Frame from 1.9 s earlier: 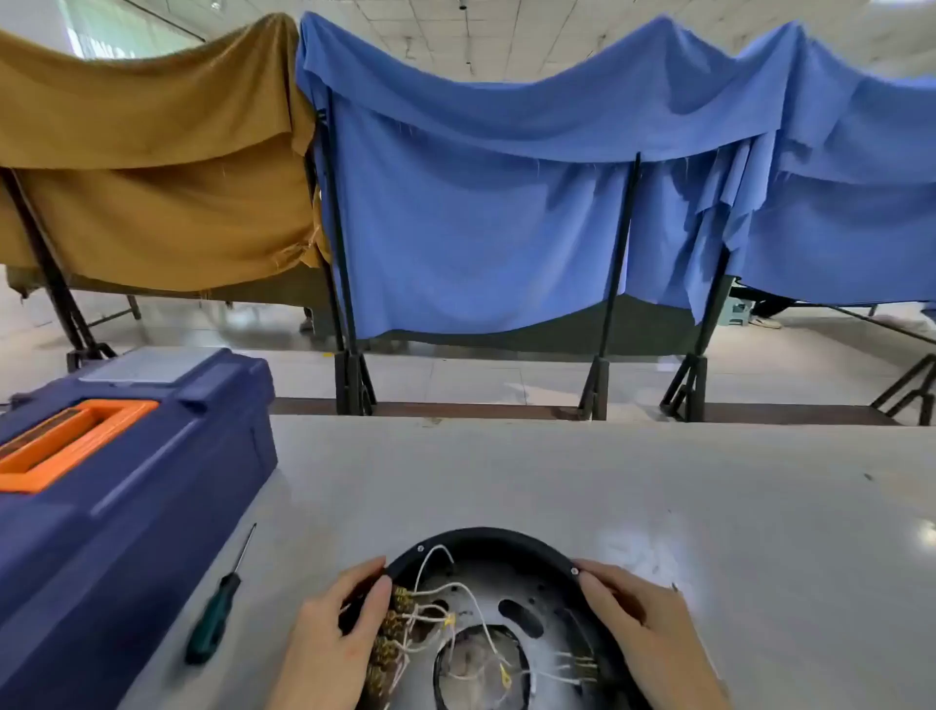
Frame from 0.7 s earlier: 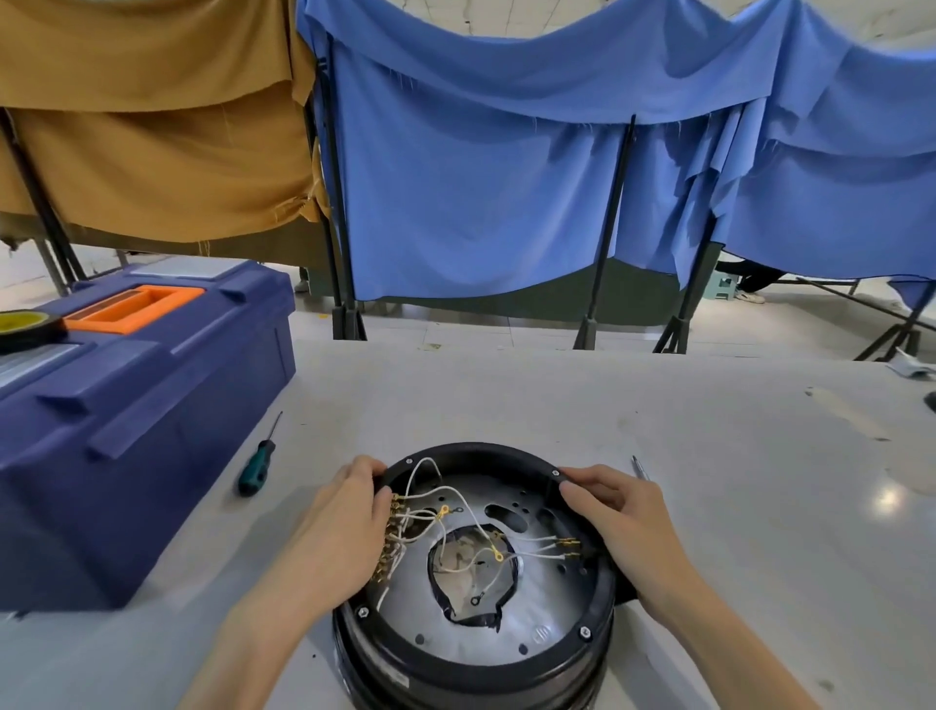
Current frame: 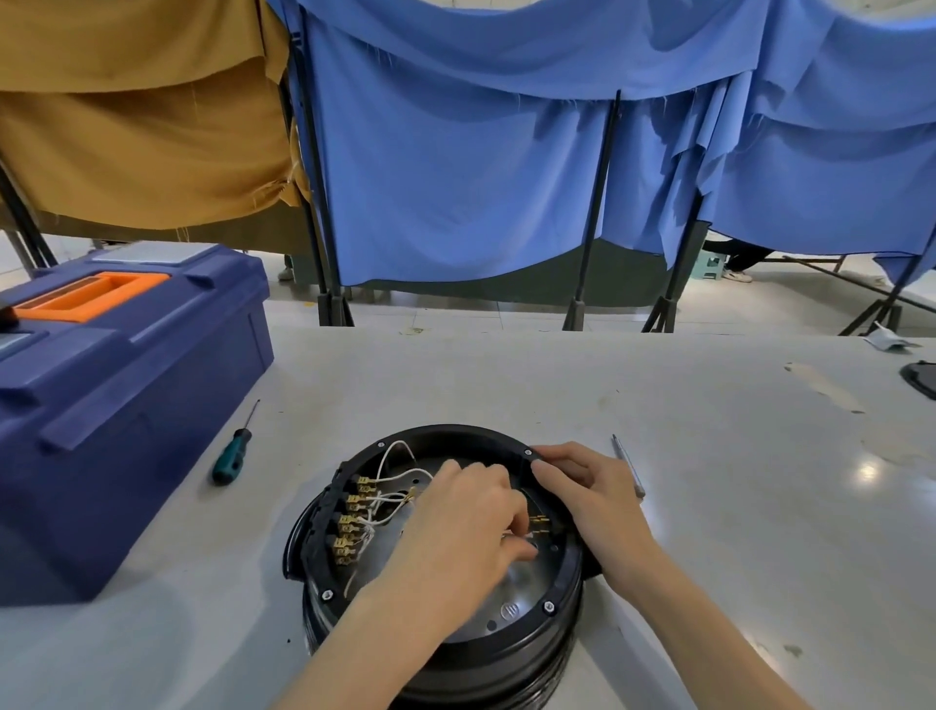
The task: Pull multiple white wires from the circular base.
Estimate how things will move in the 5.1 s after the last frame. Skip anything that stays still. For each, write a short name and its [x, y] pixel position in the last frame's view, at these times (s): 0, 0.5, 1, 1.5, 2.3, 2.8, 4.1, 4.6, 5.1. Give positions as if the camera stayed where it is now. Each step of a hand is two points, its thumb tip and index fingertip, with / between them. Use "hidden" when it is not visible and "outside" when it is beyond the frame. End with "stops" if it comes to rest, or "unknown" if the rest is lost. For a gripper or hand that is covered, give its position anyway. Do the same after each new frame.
left hand: [554, 518]/[539, 504] [539, 509]/[521, 495] [508, 511]/[519, 516] [495, 526]/[513, 511] [516, 460]/[524, 474] [499, 452]/[512, 488] [490, 513]/[509, 511] [494, 516]/[512, 507] [486, 520]/[499, 516]
right hand: [533, 465]/[521, 458] [530, 465]/[517, 456] [520, 459]/[510, 450] [525, 464]/[511, 453] [530, 451]/[506, 455] [523, 453]/[503, 448] [516, 475]/[503, 454] stops

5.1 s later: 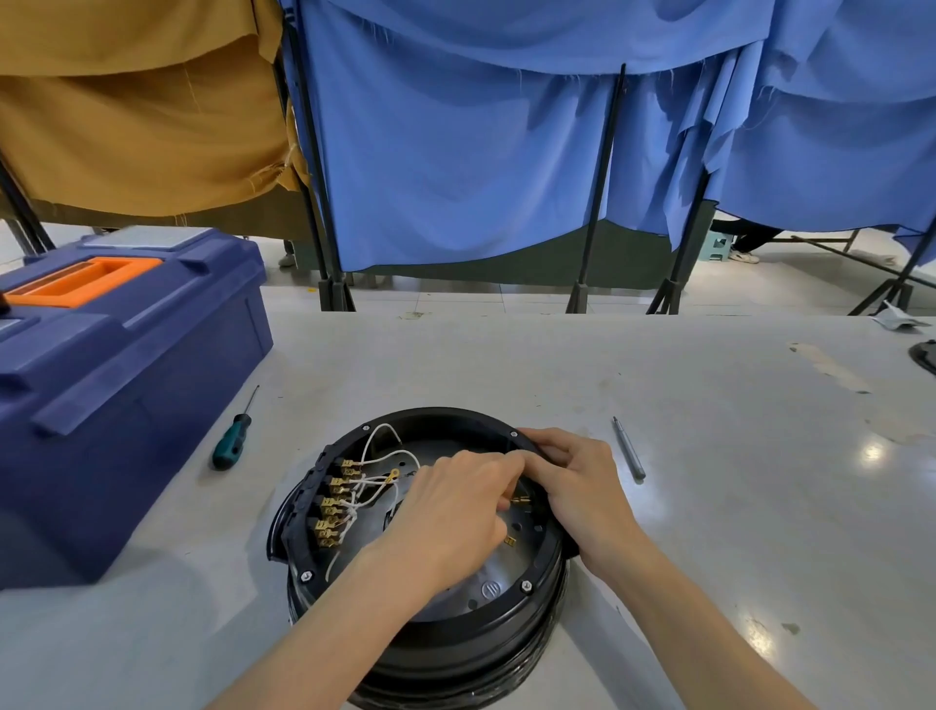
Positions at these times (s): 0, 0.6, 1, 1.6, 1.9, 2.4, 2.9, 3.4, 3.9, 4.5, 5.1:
black circular appliance base: [427, 540] [428, 543] [425, 540] [427, 531] [421, 532] [419, 538] [420, 541] [417, 542] [417, 543] [411, 551] [408, 556]
white wire with brass terminals: hidden [498, 457] [500, 415] [576, 405] [543, 408] [530, 405] stops
white wire with brass terminals: hidden hidden [491, 501] [491, 501] [491, 501] [491, 501] hidden hidden hidden [472, 451] [481, 419]
left hand: [484, 502]/[496, 497] [502, 451]/[501, 463] [510, 393]/[508, 396] [476, 436]/[480, 380] [462, 433]/[471, 379] [478, 447]/[490, 420] [506, 492]/[505, 500] [487, 492]/[498, 493] [480, 487]/[491, 486] [473, 447]/[475, 458] [488, 445]/[468, 437]
right hand: [515, 458]/[502, 436] [514, 447]/[500, 437] [506, 420]/[493, 425] [561, 398]/[566, 410] [555, 426]/[563, 437] [516, 401]/[512, 423] [496, 431]/[481, 420] [497, 434]/[486, 420] [498, 433]/[486, 421] [497, 418]/[474, 418] [499, 402]/[498, 414]

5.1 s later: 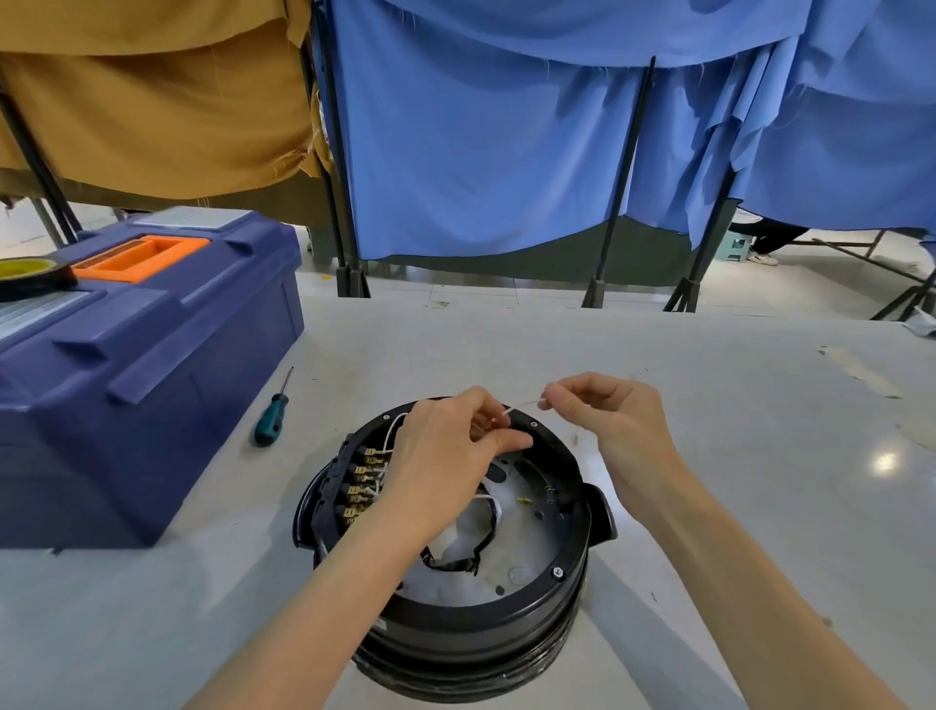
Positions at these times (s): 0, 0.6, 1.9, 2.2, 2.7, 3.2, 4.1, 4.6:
black circular appliance base: [453, 534] [452, 529] [453, 534] [478, 538] [530, 550] stops
white wire with brass terminals: [524, 405] [568, 381] [566, 395] [566, 395] [566, 395] [566, 395] [566, 395] hidden
white wire with brass terminals: hidden hidden hidden [451, 447] [451, 447] [472, 485] [470, 472] [486, 450]
left hand: [533, 431]/[512, 423] [545, 419]/[530, 401] [463, 405]/[483, 388] [432, 411]/[430, 392] [444, 413]/[468, 413] [445, 415]/[471, 420] [443, 418]/[469, 421] [469, 399]/[472, 413]
right hand: [544, 390]/[544, 401] [575, 367]/[566, 372] [516, 430]/[506, 405] [553, 440]/[531, 421] [523, 410]/[509, 402] [442, 476]/[450, 473] [472, 468]/[479, 471] [461, 430]/[473, 434]

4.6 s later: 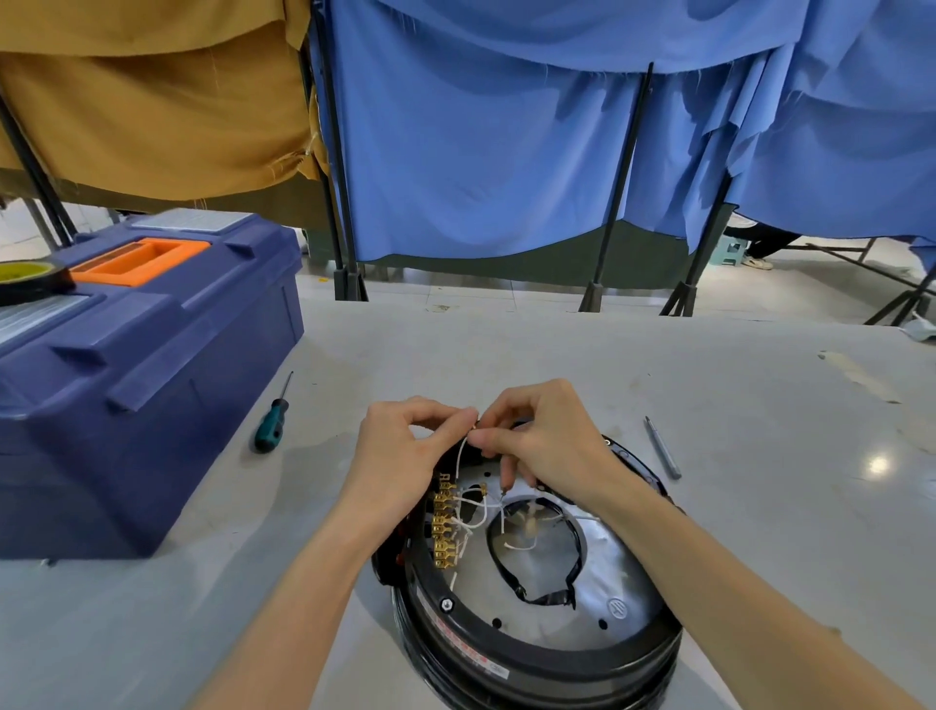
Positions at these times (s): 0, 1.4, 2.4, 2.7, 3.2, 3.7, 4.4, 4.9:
white wire with brass terminals: [494, 457] [579, 397] [562, 390] stops
white wire with brass terminals: hidden [479, 501] [469, 522] [465, 524] [465, 524] [492, 466] [600, 389] [582, 390]
left hand: [476, 406]/[479, 419] [468, 416]/[481, 418] [444, 456]/[455, 434] [442, 460]/[454, 434] stops
right hand: [468, 436]/[480, 441] [596, 380]/[596, 388] [452, 501]/[453, 506] [452, 503]/[453, 502] [463, 491]/[467, 497] [482, 456]/[487, 458] [602, 382]/[601, 385] [599, 378]/[588, 380]

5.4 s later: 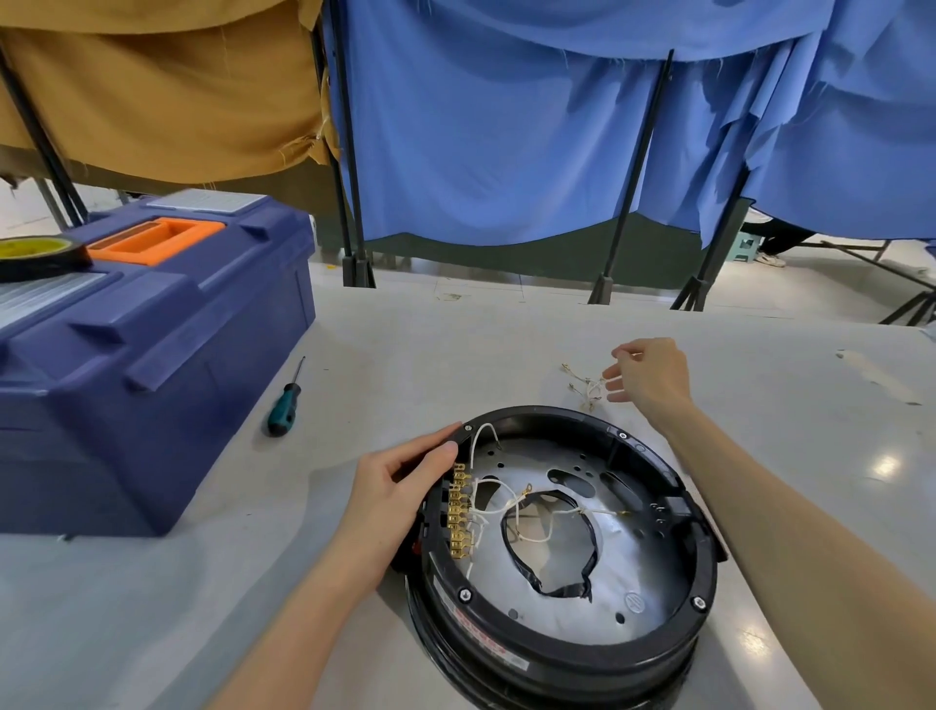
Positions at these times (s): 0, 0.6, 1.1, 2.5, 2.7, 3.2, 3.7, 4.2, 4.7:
right hand: [626, 358]/[615, 358] [454, 529]/[465, 515] [461, 510]/[463, 519] [461, 547]/[464, 514] [449, 543]/[462, 530] [471, 531]/[479, 539] [481, 531]/[482, 542] [477, 529]/[484, 542] [501, 509]/[509, 521]

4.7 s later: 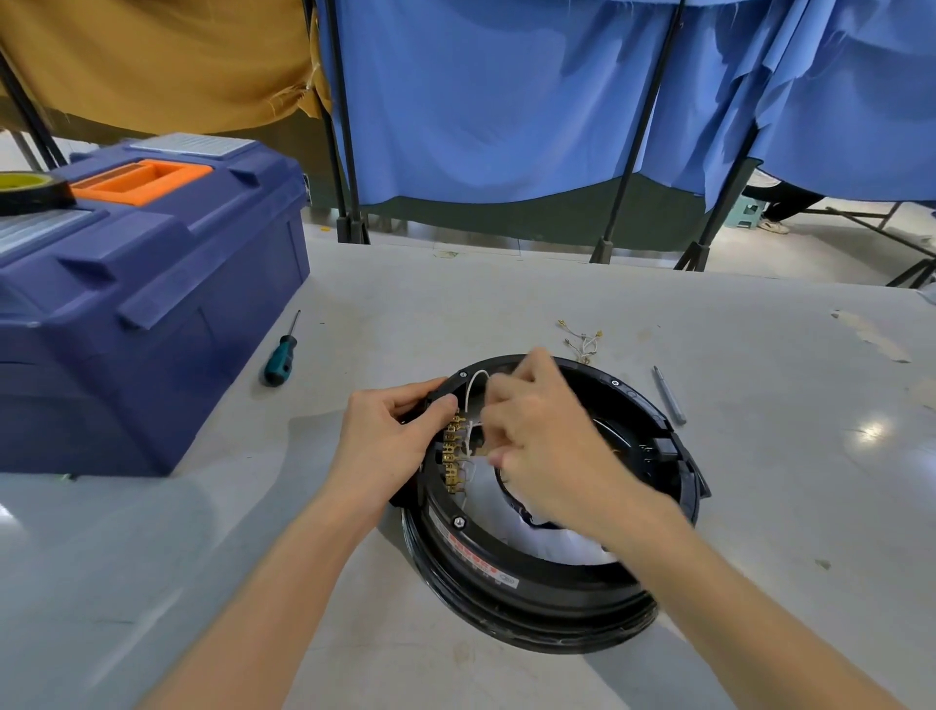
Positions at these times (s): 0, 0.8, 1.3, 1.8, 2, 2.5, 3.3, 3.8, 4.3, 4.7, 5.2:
white wire with brass terminals: [480, 451] [642, 303] [600, 320] [592, 328] [595, 341] stops
white wire with brass terminals: [474, 376] [474, 376] [474, 376] [474, 376] [474, 376] [474, 376] [471, 416] [471, 420] hidden hidden hidden
left hand: [457, 397]/[463, 377] [471, 381]/[475, 362] [469, 381]/[472, 362] [468, 379]/[471, 361] [468, 379]/[471, 361] [460, 383]/[466, 364] [450, 392]/[460, 369] stops
right hand: [494, 451]/[501, 461] [627, 316]/[619, 312] [610, 332]/[594, 328] [599, 337]/[602, 335] [614, 310]/[619, 308] [485, 401]/[478, 395] [463, 415]/[465, 418] [476, 416]/[480, 425] [459, 434]/[462, 433] [455, 440]/[461, 445] [461, 430]/[460, 433]

